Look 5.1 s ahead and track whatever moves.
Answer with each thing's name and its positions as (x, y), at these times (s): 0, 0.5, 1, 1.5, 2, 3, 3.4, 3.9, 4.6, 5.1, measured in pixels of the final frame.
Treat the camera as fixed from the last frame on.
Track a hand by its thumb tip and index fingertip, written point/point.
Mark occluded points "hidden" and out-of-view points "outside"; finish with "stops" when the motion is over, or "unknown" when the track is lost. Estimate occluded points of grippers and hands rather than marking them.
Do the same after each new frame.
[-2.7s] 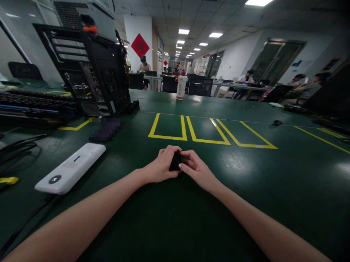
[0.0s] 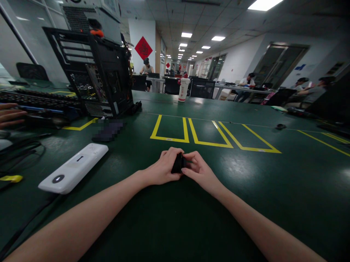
right hand: (184, 169)/(184, 159) (184, 166)/(182, 155) (190, 161)/(189, 153) (183, 161)/(181, 158) (182, 167)/(181, 159) (182, 161)/(181, 157) (183, 162)/(182, 159) (182, 163)/(181, 159) (183, 164)/(181, 158) (183, 162)/(180, 156)

